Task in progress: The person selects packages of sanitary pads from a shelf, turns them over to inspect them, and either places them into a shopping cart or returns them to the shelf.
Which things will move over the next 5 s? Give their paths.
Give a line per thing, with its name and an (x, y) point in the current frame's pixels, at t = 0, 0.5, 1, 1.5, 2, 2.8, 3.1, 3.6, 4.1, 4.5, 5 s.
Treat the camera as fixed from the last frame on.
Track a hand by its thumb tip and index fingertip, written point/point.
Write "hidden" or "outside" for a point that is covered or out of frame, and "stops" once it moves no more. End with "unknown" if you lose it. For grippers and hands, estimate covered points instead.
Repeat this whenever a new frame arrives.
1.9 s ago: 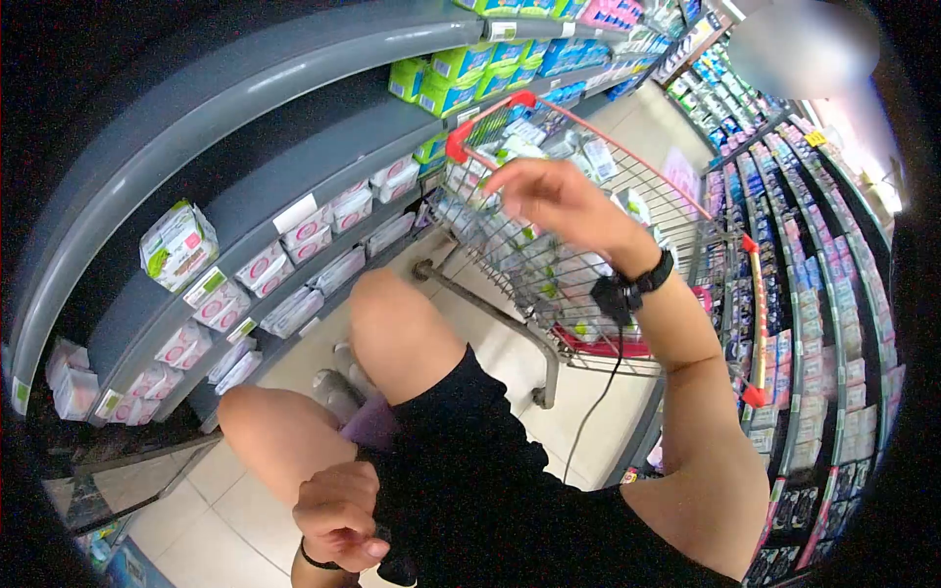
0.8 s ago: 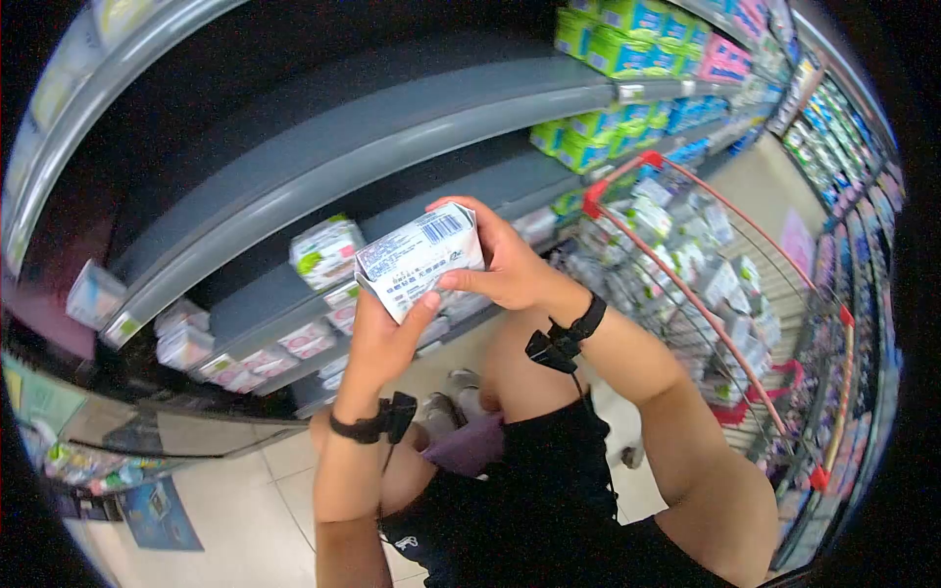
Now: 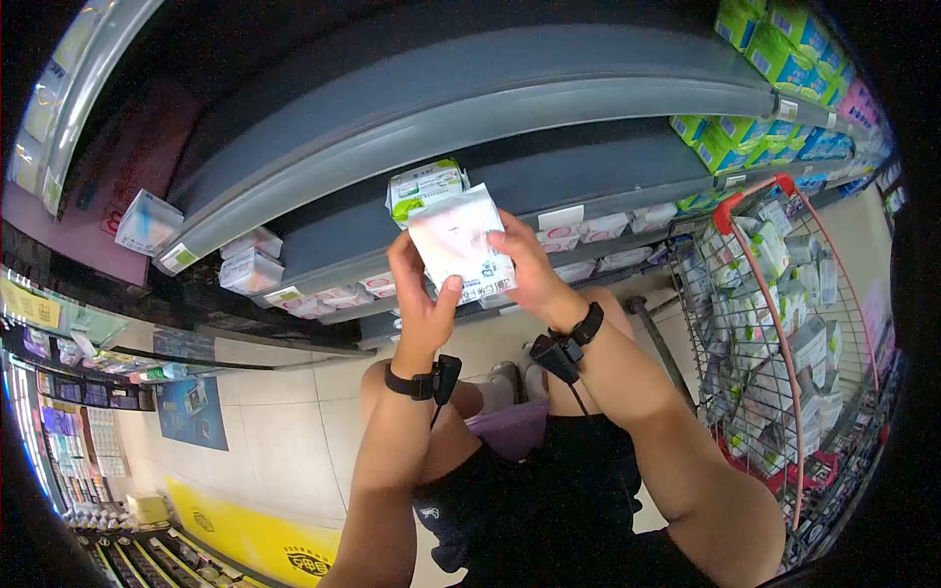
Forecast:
white and pastel pink sanitary pad pack: (462, 245) (461, 249) (412, 301) (316, 235) (300, 252) (291, 254) stops
left hand: (461, 276)/(412, 231) (454, 273)/(400, 229) (415, 321)/(395, 278) (302, 251)/(300, 207) (278, 256)/(288, 218) (430, 355)/(433, 351) (515, 472)/(498, 473) (526, 299)/(528, 322) (578, 338)/(568, 351) (581, 318)/(575, 334) (547, 334)/(522, 257)
right hand: (488, 238)/(462, 217) (488, 254)/(503, 196) (467, 312)/(456, 273) (463, 360)/(456, 332) (479, 373)/(473, 347) (472, 374)/(467, 350) (470, 356)/(463, 340) (667, 257)/(666, 252) (760, 270)/(781, 228) (774, 251)/(796, 217) (705, 225)/(675, 203)

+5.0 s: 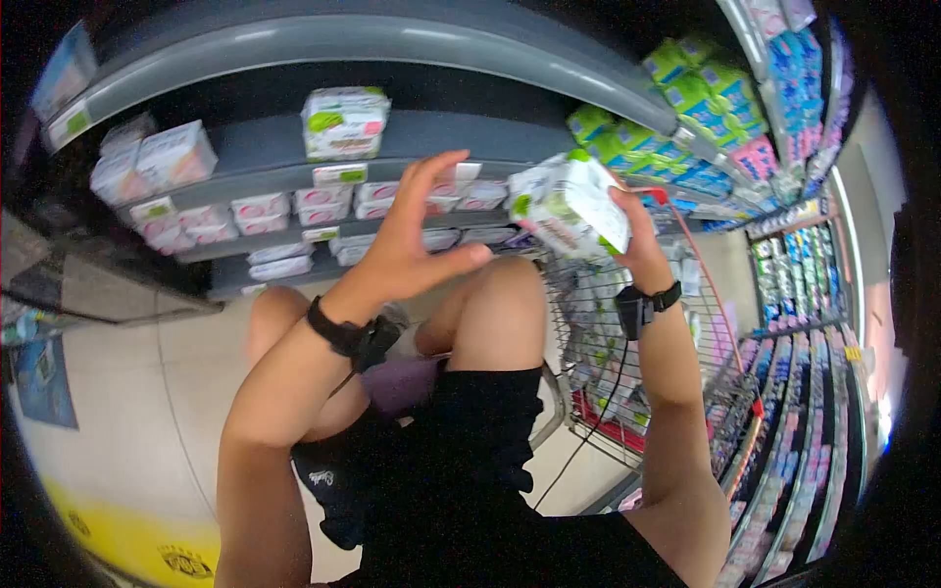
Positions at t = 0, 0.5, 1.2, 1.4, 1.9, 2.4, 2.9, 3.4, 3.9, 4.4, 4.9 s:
green and white sanitary pad pack: (570, 206) (372, 188) (418, 197) (413, 194) (421, 205) (408, 210) (411, 209) (417, 209) (430, 203) (457, 129) (449, 106)
left hand: (484, 240)/(468, 167) (375, 196)/(334, 154) (424, 196)/(384, 168) (418, 192)/(373, 158) (427, 217)/(399, 182) (419, 210)/(390, 179) (417, 199)/(392, 180) (422, 197)/(397, 180) (425, 186)/(406, 169) (384, 152)/(377, 108) (374, 161)/(369, 111)
right hand: (614, 185)/(585, 168) (408, 215)/(407, 166) (437, 225)/(438, 156) (444, 208)/(453, 152) (461, 169)/(436, 153) (455, 171)/(423, 160) (459, 169)/(425, 162) (461, 170)/(431, 162) (460, 175)/(443, 160) (476, 118)/(492, 103) (464, 119)/(464, 95)

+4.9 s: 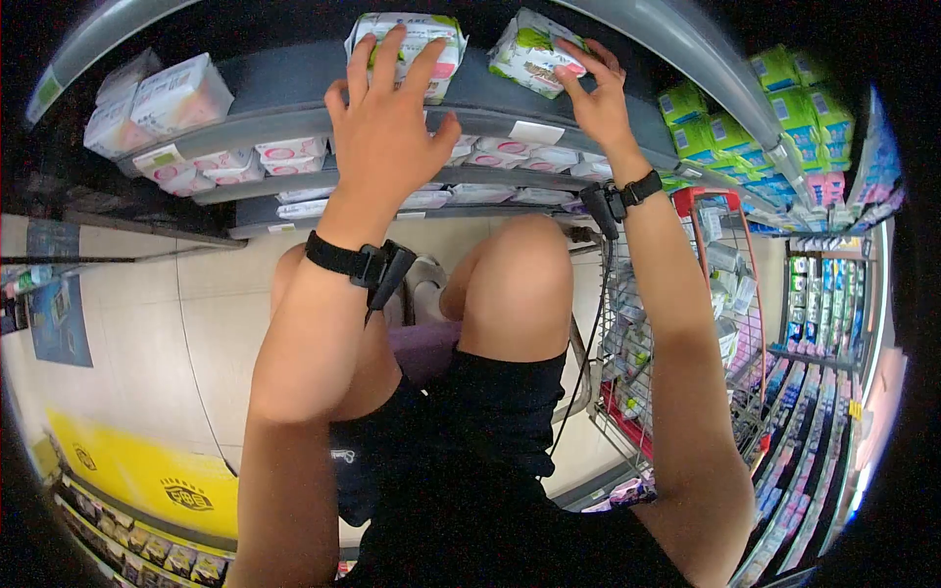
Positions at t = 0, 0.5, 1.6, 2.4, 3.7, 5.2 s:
green and white sanitary pad pack: (538, 54) (483, 22) (401, 11) (412, 1) stops
left hand: (442, 113)/(443, 46) (442, 114)/(442, 42) (440, 111)/(428, 45) (534, 163)/(531, 153) (611, 211)/(603, 202) (585, 174)/(529, 76)
right hand: (556, 74)/(560, 45) (499, 24)/(507, 6) (413, 33)/(419, 5) (745, 223)/(736, 226) (695, 312)/(714, 279) (629, 144)/(568, 129)

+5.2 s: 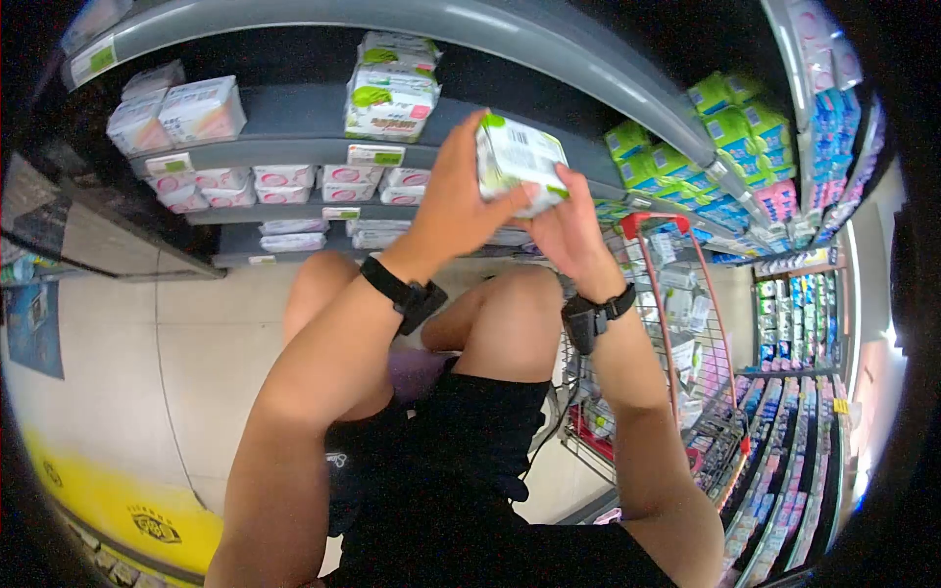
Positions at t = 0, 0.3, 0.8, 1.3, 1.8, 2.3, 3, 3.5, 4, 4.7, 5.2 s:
green and white sanitary pad pack: (520, 163) (441, 179) (445, 167) (503, 184) (477, 176) (505, 168) (476, 188) (476, 189) (485, 185) (550, 163) (486, 191)
left hand: (528, 186)/(484, 115) (422, 143)/(405, 122) (401, 144)/(410, 146) (501, 214)/(470, 148) (489, 179)/(454, 138) (560, 282)/(549, 266) outside/(725, 534) (739, 526)/(722, 511) (761, 486)/(748, 478) (644, 246)/(634, 257) (457, 170)/(437, 147)
right hand: (562, 162)/(516, 156) (482, 164)/(454, 152) (516, 208)/(495, 143) (526, 196)/(501, 175) (511, 194)/(532, 165) (531, 190)/(509, 169) (520, 197)/(493, 168) (517, 200)/(487, 173) (527, 196)/(499, 169) (577, 200)/(547, 171) (516, 199)/(503, 172)

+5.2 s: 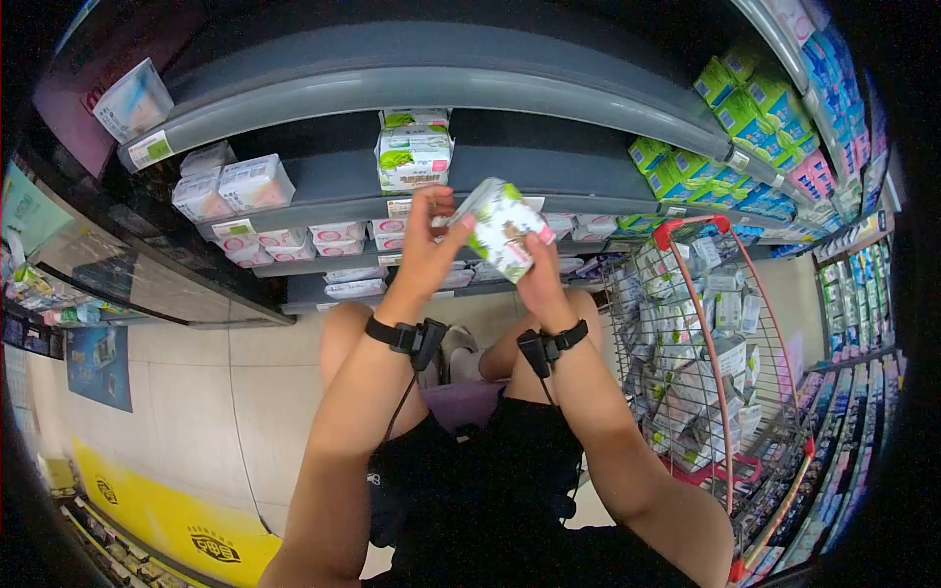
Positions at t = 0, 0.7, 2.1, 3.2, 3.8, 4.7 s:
green and white sanitary pad pack: (501, 228) (455, 247) (473, 256) (551, 176) (540, 151) (488, 157)
left hand: (469, 214)/(452, 197) (449, 252)/(437, 219) (466, 258)/(441, 227) (425, 284)/(432, 285) (432, 278)/(430, 278) (436, 272)/(432, 274)
right hand: (531, 231)/(520, 208) (484, 230)/(479, 202) (507, 252)/(501, 217) (562, 190)/(571, 175) (548, 175)/(566, 137) (500, 180)/(494, 144)

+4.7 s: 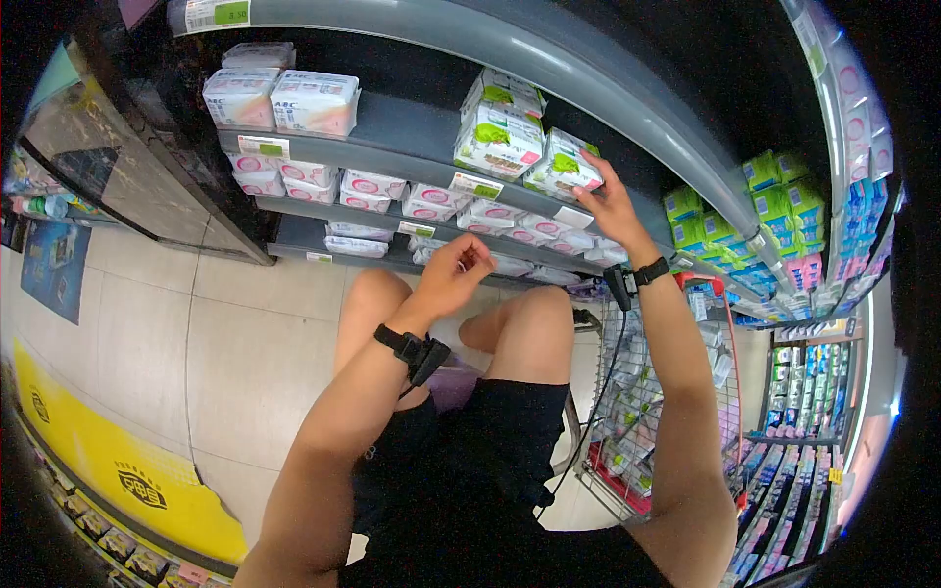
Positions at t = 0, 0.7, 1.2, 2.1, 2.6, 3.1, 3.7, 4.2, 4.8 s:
white and pastel pink sanitary pad pack: hidden hidden hidden hidden (746, 351) (505, 283) (481, 258) (499, 267) (500, 287)
left hand: (492, 262)/(487, 262) (479, 275)/(481, 277) (498, 286)/(497, 286) (489, 281)/(486, 284) (490, 284)/(485, 284) (469, 251)/(481, 258) (465, 267)/(458, 224) (494, 261)/(479, 242) (505, 286)/(499, 257)
right hand: (576, 193)/(580, 156) (649, 249)/(651, 227) (692, 387)/(721, 366) (691, 423)/(702, 390) (737, 371)/(758, 351) (539, 301)/(526, 271) (505, 271)/(508, 246) (525, 275)/(523, 262) (511, 301)/(500, 274)

